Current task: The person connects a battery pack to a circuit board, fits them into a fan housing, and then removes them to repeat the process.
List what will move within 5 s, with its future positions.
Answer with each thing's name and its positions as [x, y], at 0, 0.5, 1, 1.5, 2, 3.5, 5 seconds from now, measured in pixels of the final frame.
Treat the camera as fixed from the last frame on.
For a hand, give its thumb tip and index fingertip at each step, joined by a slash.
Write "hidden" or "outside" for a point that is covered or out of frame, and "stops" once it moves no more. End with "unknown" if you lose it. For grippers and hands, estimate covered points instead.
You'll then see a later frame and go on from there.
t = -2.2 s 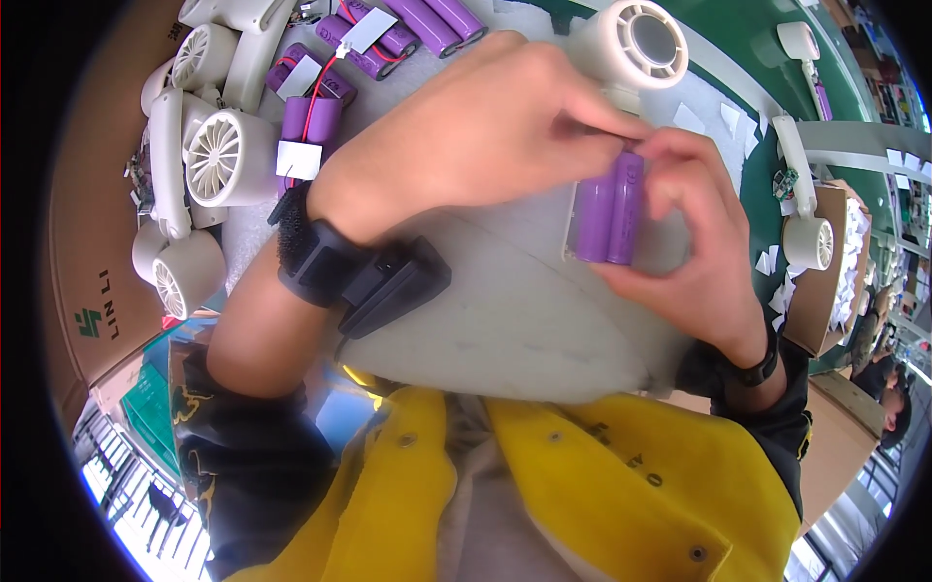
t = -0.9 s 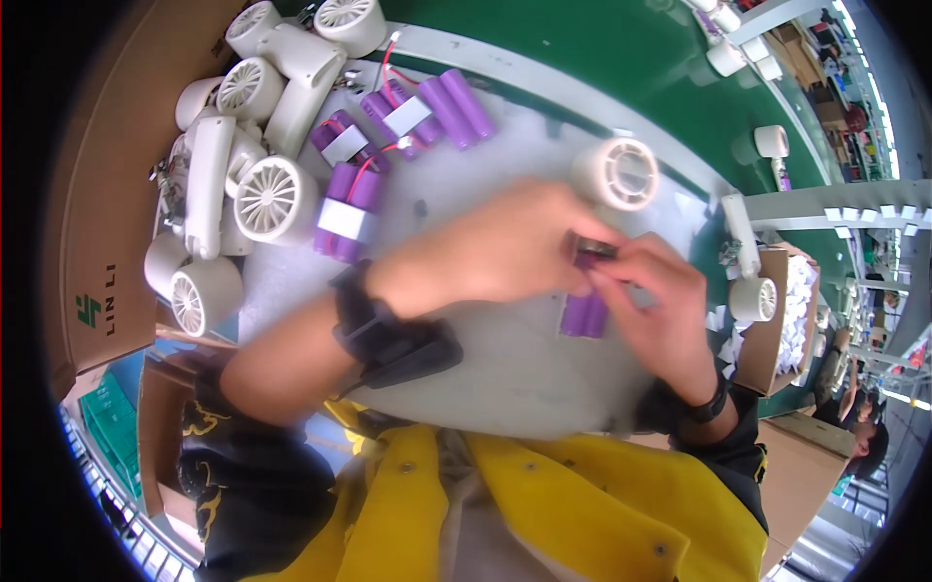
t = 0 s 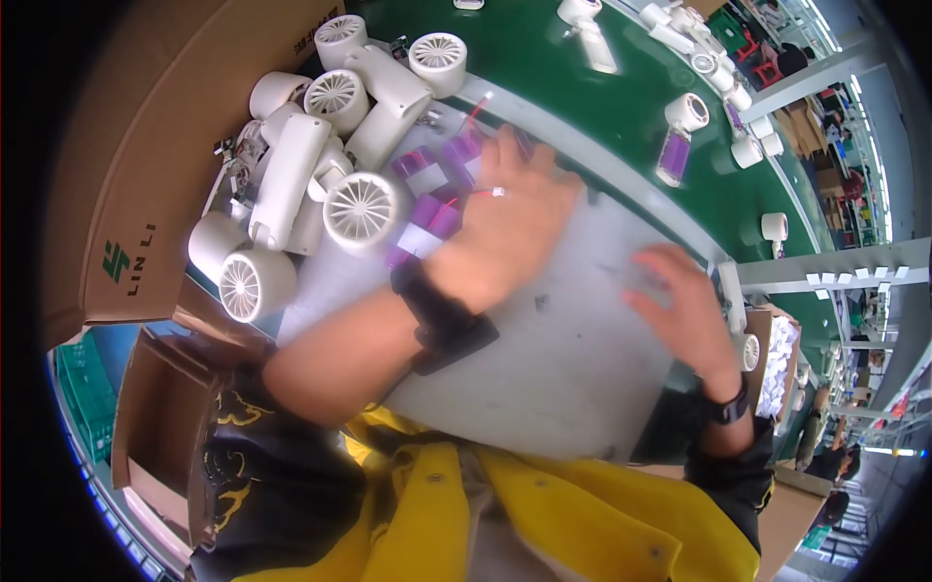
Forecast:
white fan housing: [588, 32] [602, 42] [632, 136] [636, 264] [636, 264] [625, 268] [629, 286]
purple battery pack: [510, 148] [643, 222] [629, 179] [682, 288] [664, 297] [639, 312] hidden
small green circuit board: hidden hidden hidden hidden [592, 290] [599, 249] [608, 281]
left hand: [518, 206]/[554, 180] [648, 245]/[666, 203] [637, 130]/[626, 155] [680, 297]/[683, 261] [594, 318]/[615, 268] [594, 266]/[619, 252] [588, 305]/[623, 275]
right hand: [633, 294]/[643, 257] [613, 101]/[621, 71] [648, 195]/[660, 200] [702, 275]/[665, 279] [633, 294]/[633, 287] [631, 291]/[620, 283] [603, 310]/[606, 301]

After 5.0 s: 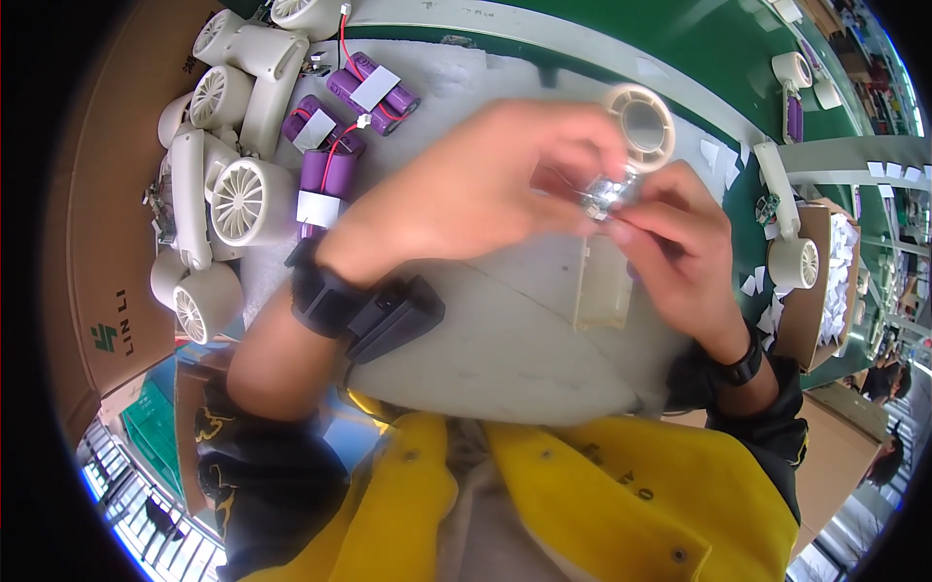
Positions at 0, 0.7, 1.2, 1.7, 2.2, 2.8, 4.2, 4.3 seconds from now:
small green circuit board: [606, 195] [601, 202] [616, 199] [628, 193] [629, 196] [630, 200] [609, 194] [610, 195]
left hand: [582, 231]/[623, 185] [598, 229]/[613, 195] [580, 218]/[635, 186] [584, 213]/[631, 176] [583, 205]/[625, 182] [577, 203]/[611, 188] stops
right hand: [609, 232]/[611, 219] [610, 230]/[610, 221] [615, 234]/[621, 215] [618, 217]/[641, 175] [620, 212]/[642, 172] [615, 214]/[632, 171] [615, 214]/[625, 187] [617, 214]/[625, 186]

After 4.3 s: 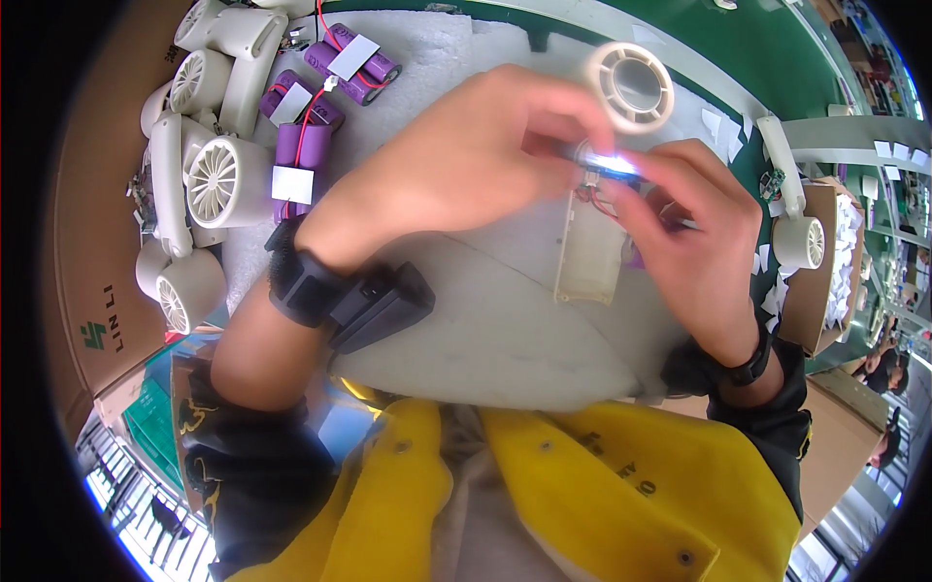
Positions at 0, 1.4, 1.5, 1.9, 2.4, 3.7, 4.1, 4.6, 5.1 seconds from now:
white fan housing: [606, 178] [592, 145] [590, 144] [591, 146] [594, 146] [599, 153] [614, 153] [620, 155] [605, 154]
purple battery pack: [641, 250] [645, 196] [644, 196] [644, 196] [645, 197] [654, 202] stops
small green circuit board: [607, 167] [591, 145] [588, 144] [589, 144] [591, 145] [600, 148] [613, 143] [619, 151] [602, 142]
white fan housing: hidden hidden hidden hidden [695, 1] [695, 1] [742, 33] [754, 68] [762, 153]
small green circuit board: hidden hidden hidden hidden [683, 10] [683, 10] [748, 58] hidden hidden
left hand: [575, 181]/[606, 163] [564, 169]/[604, 141] [569, 170]/[606, 141] [561, 167]/[601, 141] [554, 161]/[603, 140] [572, 167]/[614, 143] [596, 169]/[629, 142] [601, 167]/[637, 144] [583, 167]/[622, 141]
right hand: [615, 188]/[623, 159] [664, 225]/[675, 217] [666, 221]/[669, 207] [667, 219]/[671, 196] [664, 221]/[669, 209] [731, 167]/[735, 165] [741, 58]/[728, 13] [755, 97]/[772, 62] [747, 243]/[772, 238]

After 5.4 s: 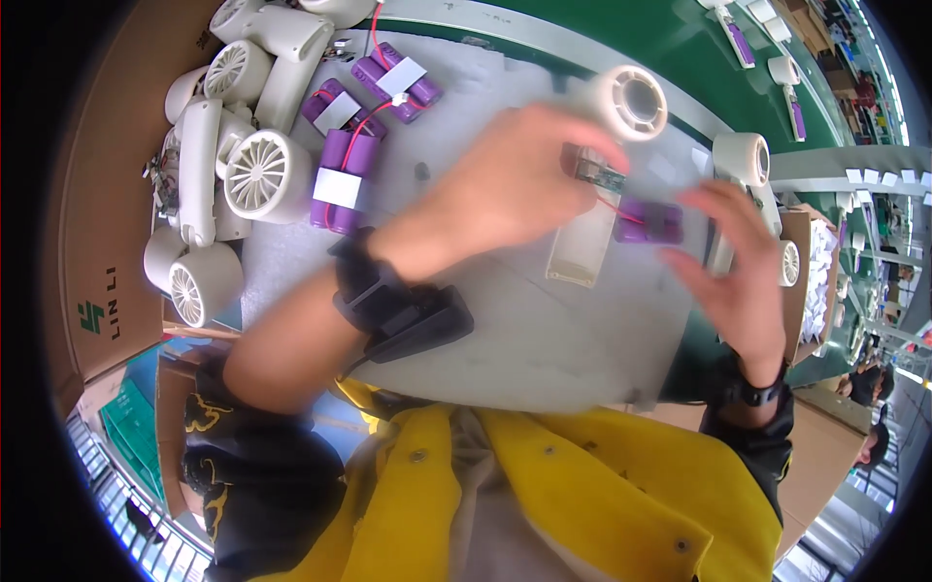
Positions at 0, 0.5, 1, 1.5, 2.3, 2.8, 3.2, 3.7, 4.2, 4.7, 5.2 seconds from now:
white fan housing: [600, 178] [596, 159] [598, 157] [599, 156] [599, 148] [601, 144] [602, 147] [613, 176] [611, 174] [698, 20] [698, 20]
purple battery pack: [650, 223] [647, 259] [675, 260] [629, 261] [596, 238] [595, 229] [591, 230] [600, 263] [597, 266] [689, 42] [689, 42]
small green circuit board: [599, 172] [594, 166] [592, 175] [606, 179] [606, 178] [599, 177] [594, 176] [606, 202] [603, 206] hidden hidden
purple battery pack: [396, 80] [396, 80] [396, 80] [396, 80] [396, 80] [396, 80] [396, 80] [396, 80] [396, 80] [468, 132] [549, 202]
left hand: [579, 190]/[614, 171] [565, 179]/[605, 159] [565, 193]/[606, 162] [570, 185]/[610, 161] [572, 177]/[614, 158] [580, 180]/[612, 159] [579, 212]/[613, 170] [598, 237]/[636, 190] [590, 235]/[626, 195] [484, 27]/outside [468, 78]/[500, 38]
right hand: [670, 248]/[689, 211] [636, 269]/[625, 210] [702, 344]/[632, 200] [637, 328]/[622, 206] [599, 292]/[608, 227] [593, 288]/[624, 243] [586, 257]/[619, 225] [617, 226]/[628, 210] [595, 309]/[609, 232] [660, 190]/[690, 131] [639, 221]/[641, 182]

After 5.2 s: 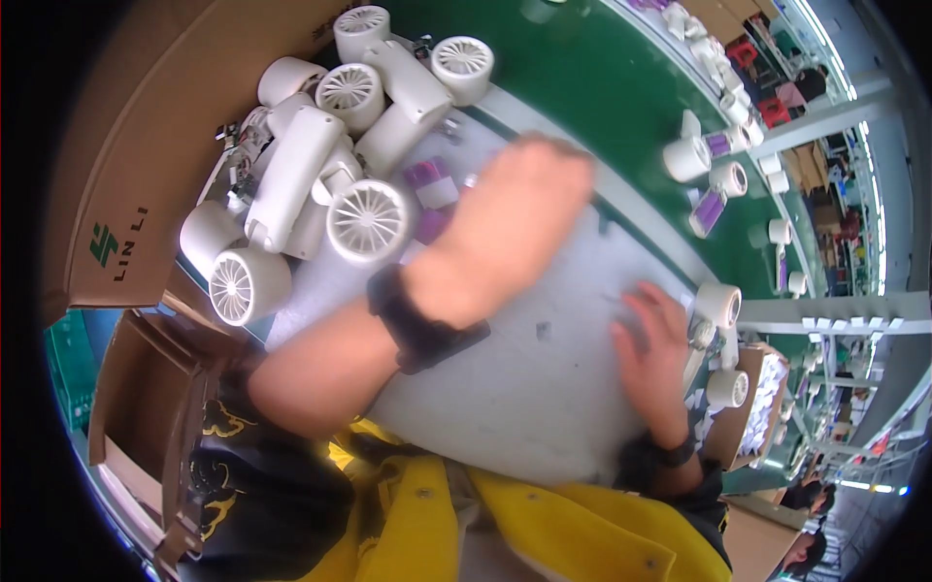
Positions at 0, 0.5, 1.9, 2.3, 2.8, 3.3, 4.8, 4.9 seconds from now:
white fan housing: [708, 329] [700, 327] [618, 326] [618, 326] [616, 312] [602, 310] [607, 319] [607, 319]
purple battery pack: [571, 308] [603, 363] [630, 331] [650, 335] [632, 337] [630, 337] [637, 360] [637, 359]
small green circuit board: hidden hidden hidden hidden [572, 314] [578, 293] [580, 309] [584, 311]
left hand: [529, 186]/[563, 159] [650, 326]/[672, 321] [676, 286]/[697, 271] [581, 342]/[600, 313] [552, 343]/[590, 314] [539, 314]/[576, 323] [579, 335]/[594, 324] [583, 336]/[598, 325]
right hand: [618, 333]/[629, 302] [704, 198]/[719, 167] [613, 341]/[639, 283] [622, 321]/[649, 306] [599, 326]/[625, 308] [600, 324]/[622, 308] [602, 341]/[610, 332] [603, 337]/[610, 326]

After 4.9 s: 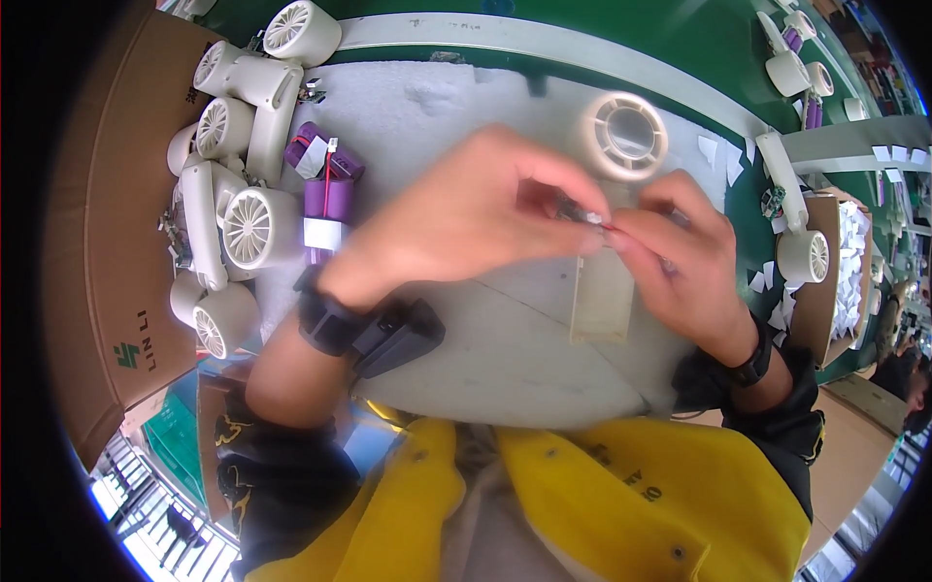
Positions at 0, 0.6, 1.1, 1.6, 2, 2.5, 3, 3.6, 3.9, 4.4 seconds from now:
purple battery pack: [667, 256] [671, 259] [675, 259] [683, 259] [683, 265] [679, 259] [675, 253] [677, 240] [679, 236] [661, 253]
small green circuit board: [578, 212] [590, 216] [594, 213] [599, 210] [601, 204] [613, 205] [629, 213] [634, 204] stops
left hand: [579, 246]/[597, 226] [573, 251]/[621, 203] [579, 249]/[622, 202] [581, 243]/[608, 196] [586, 238]/[613, 186] [576, 235]/[631, 186] [583, 228]/[631, 184] [574, 214]/[614, 192] [580, 215]/[622, 195] [582, 212]/[617, 192]
right hand: [616, 237]/[619, 221] [615, 251]/[610, 230] [615, 249]/[616, 234] [620, 245]/[630, 236] [623, 239]/[634, 232] [615, 242]/[627, 222] [617, 230]/[640, 181] [620, 220]/[643, 178] [621, 223]/[643, 180] [618, 222]/[634, 188]

